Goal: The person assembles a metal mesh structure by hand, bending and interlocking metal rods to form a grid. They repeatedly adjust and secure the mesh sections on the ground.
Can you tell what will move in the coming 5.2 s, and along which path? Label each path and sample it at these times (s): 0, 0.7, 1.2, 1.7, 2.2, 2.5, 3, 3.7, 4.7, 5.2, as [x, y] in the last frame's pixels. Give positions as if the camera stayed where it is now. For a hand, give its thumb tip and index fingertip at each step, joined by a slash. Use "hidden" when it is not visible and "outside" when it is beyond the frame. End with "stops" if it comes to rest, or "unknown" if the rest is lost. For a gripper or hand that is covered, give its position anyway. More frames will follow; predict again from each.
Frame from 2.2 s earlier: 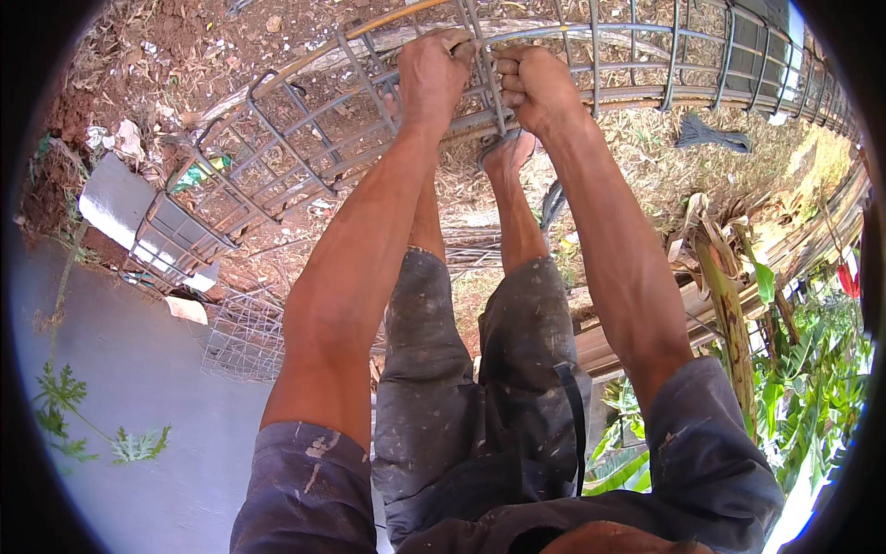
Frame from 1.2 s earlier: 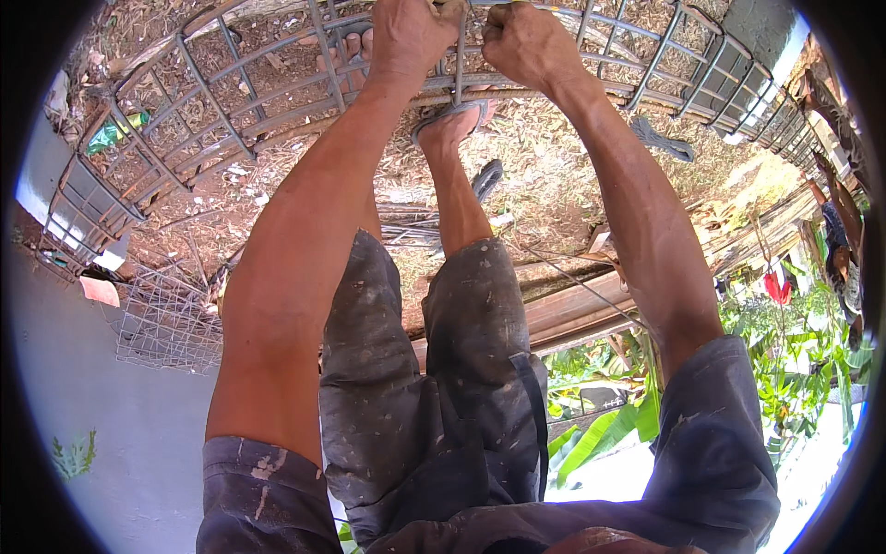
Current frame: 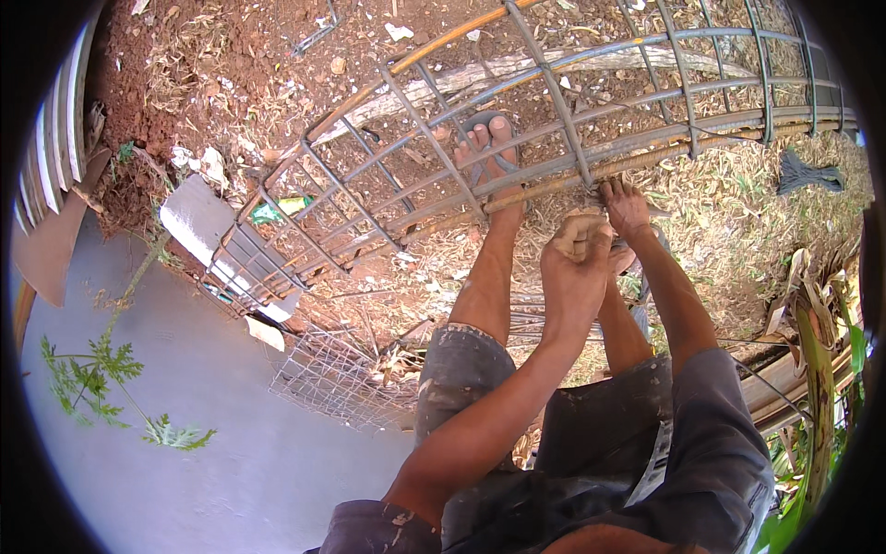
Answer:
long metal pincers: [630, 208] [757, 290] [677, 68] [680, 72] [681, 65] [695, 84] [697, 91] [686, 126] [685, 155] [685, 247]
left hand: [609, 229]/[610, 227] [579, 95]/[584, 94] [612, 84]/[617, 76] [605, 71]/[619, 65] [589, 19]/[611, 13] [584, 45]/[641, 52] [639, 44]/[654, 46] [637, 61]/[645, 67] [596, 68]/[602, 102] [716, 234]/[702, 233]
right hand: [612, 204]/[606, 187] [747, 342]/[747, 286] [732, 75]/[638, 32] [718, 66]/[689, 51] [708, 4]/outside [748, 85]/[756, 89] [763, 121]/[749, 52] [697, 196]/[713, 128] [693, 146]/[647, 187] [681, 302]/[665, 274]

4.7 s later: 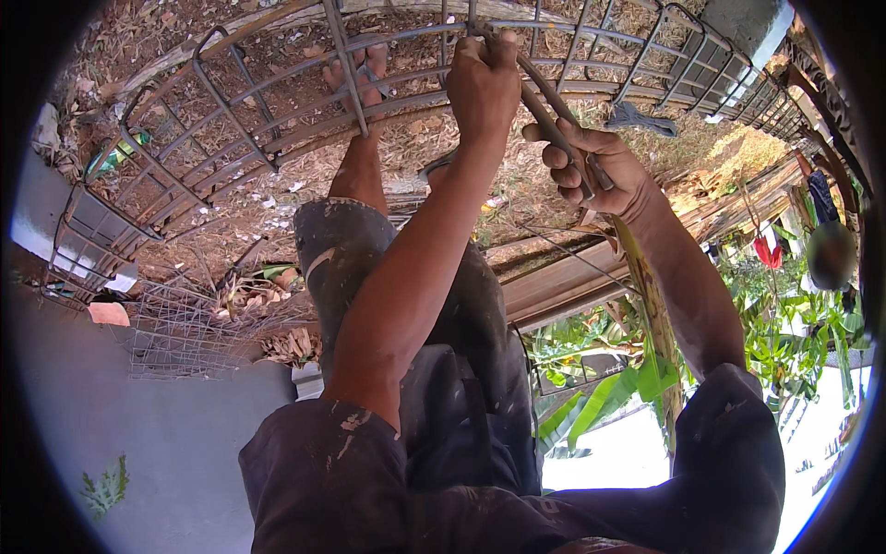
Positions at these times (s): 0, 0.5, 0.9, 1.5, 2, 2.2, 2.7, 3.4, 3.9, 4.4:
long metal pincers: [540, 100] [517, 159] [480, 133] [452, 122] [430, 114] stops
thin piece of tie wire: hidden hidden hidden [506, 128] [394, 92] [358, 92] [353, 99] [354, 110] [320, 124] hidden
left hand: [507, 37]/[495, 58] [560, 160]/[546, 157] [526, 150]/[530, 157] [500, 119]/[493, 115] [365, 106]/[354, 98] [346, 111]/[327, 104] [340, 102]/[335, 105] [345, 100]/[342, 107] [335, 94]/[329, 100] [319, 105]/[309, 106]
right hand: [571, 118]/[531, 134] [523, 202]/[508, 180] [506, 186]/[496, 175] [518, 138]/[507, 135] [435, 75]/[433, 63] [386, 73]/[379, 63] [366, 89]/[362, 80] [356, 129]/[349, 112] [324, 148]/[325, 116] [412, 136]/[405, 132]

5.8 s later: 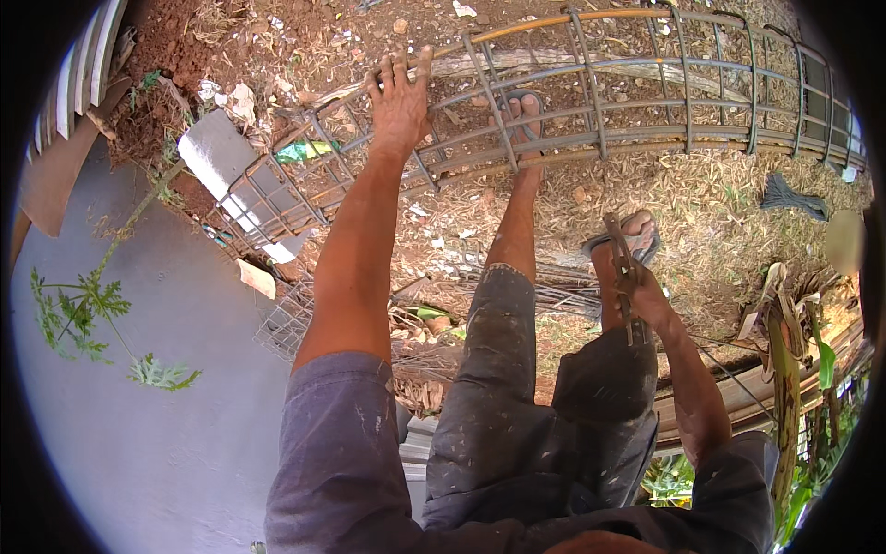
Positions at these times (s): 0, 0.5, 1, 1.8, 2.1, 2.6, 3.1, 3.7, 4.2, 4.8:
long metal pincers: [624, 270] [607, 151] [564, 99] [621, 163] [586, 202] [511, 195] [509, 192] [508, 206] [531, 186] [538, 183]
thin piece of tie wire: hidden hidden hidden hidden hidden [518, 147] [502, 170] hidden hidden hidden
left hand: [428, 113]/[426, 50] [430, 106]/[434, 51] [427, 106]/[436, 52] [427, 98]/[432, 49] [485, 142]/[480, 142] [516, 140]/[523, 143] [485, 185]/[496, 192] [508, 165]/[489, 115] [506, 158]/[498, 114] [536, 153]/[555, 154]
right hand: [617, 284]/[613, 265] [608, 161]/[586, 164] [572, 80]/[556, 82] [607, 209]/[628, 189] [594, 241]/[601, 225] [521, 224]/[534, 194] [531, 204]/[524, 220] [514, 198]/[506, 215] [546, 218]/[579, 189] [563, 211]/[565, 226]

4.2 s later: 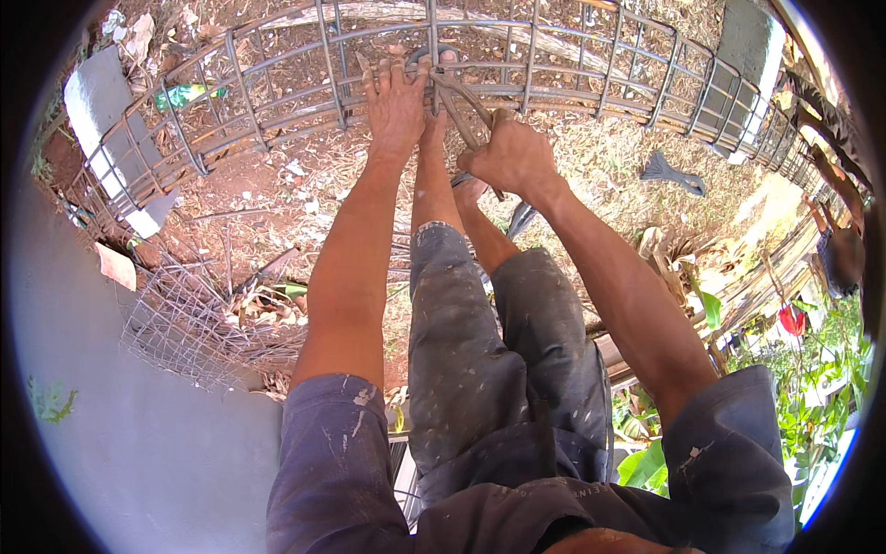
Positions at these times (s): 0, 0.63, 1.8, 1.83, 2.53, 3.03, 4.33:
long metal pincers: [467, 118] [487, 117] [477, 133] [484, 135] [477, 115] [482, 127] [510, 94]
left hand: [417, 104]/[424, 58] [465, 94]/[476, 101] [488, 108]/[491, 110] [491, 108]/[493, 111] [459, 113]/[449, 112] [456, 104]/[445, 102] [473, 189]/[470, 195]
right hand: [468, 155]/[499, 134] [489, 149]/[485, 165] [463, 169]/[463, 189] [475, 167]/[478, 183] [499, 156]/[493, 178] [515, 183]/[497, 174] [485, 200]/[478, 212]

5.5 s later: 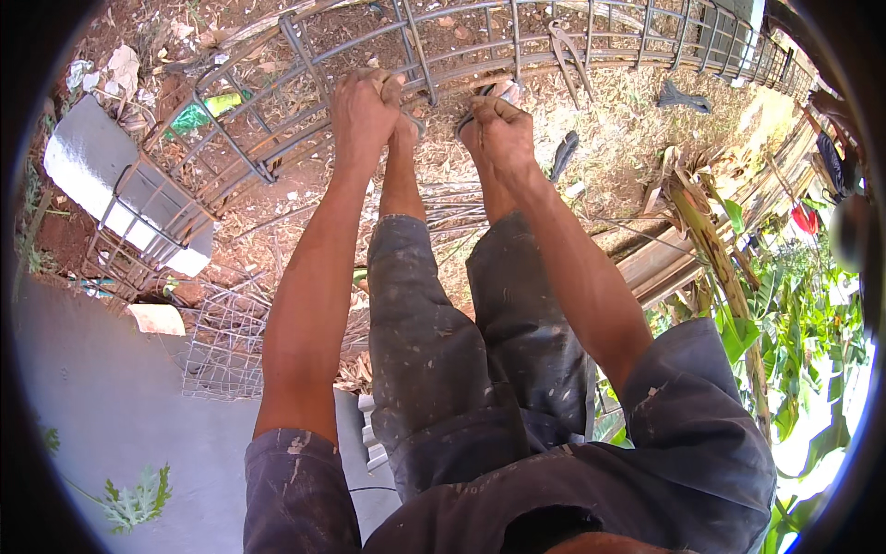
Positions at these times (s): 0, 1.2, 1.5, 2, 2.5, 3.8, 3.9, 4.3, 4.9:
long metal pincers: [570, 61] [570, 61] [570, 61] [570, 61] [570, 61] [570, 61] [570, 61] [572, 52] [379, 91]
thin piece of tie wire: [436, 89] [337, 107] [338, 108] [354, 106] [337, 106] hidden hidden hidden hidden
left hand: [405, 82]/[388, 79] [315, 100]/[316, 103] [317, 94]/[316, 94] [327, 77]/[328, 78] [332, 106]/[335, 88] [335, 102]/[339, 85] [334, 102]/[332, 82] [326, 113]/[330, 110] [348, 95]/[356, 90]
right hand: [471, 105]/[464, 104] [368, 123]/[353, 113] [364, 116]/[359, 118] [369, 126]/[365, 126] [346, 106]/[343, 115] [574, 99]/[593, 86] [569, 97]/[599, 65] [572, 75]/[591, 51] [447, 76]/[399, 54]

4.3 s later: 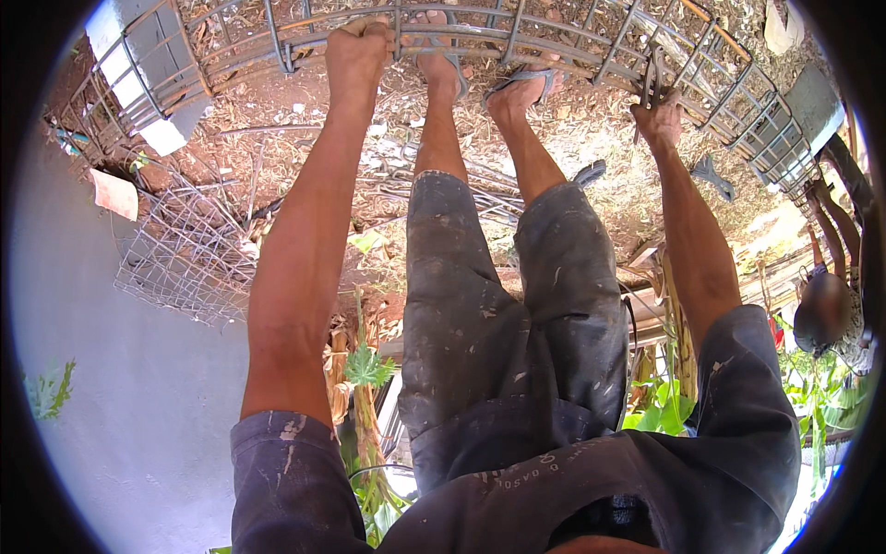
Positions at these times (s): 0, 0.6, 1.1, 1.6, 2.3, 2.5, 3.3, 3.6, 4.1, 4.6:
long metal pincers: [651, 86] [468, 8] [395, 2] [416, 52] [415, 60] [421, 54] [445, 52] [448, 58] [502, 37] [367, 73]
left hand: [385, 22]/[389, 23] [418, 13]/[426, 15] [450, 16]/[460, 20] [464, 3]/[485, 13] [457, 27]/[493, 47] [443, 19]/[494, 34] [484, 24]/[496, 45] [479, 16]/[491, 22] [524, 7]/[531, 36] [405, 57]/[392, 86]
right hand: [635, 107]/[662, 95] [542, 37]/outside [497, 4]/outside [457, 62]/[484, 79] [463, 82]/[461, 113] [472, 69]/[482, 96] [487, 119]/[507, 119] [484, 124]/[514, 101] [564, 119]/[583, 92] [419, 180]/[443, 176]

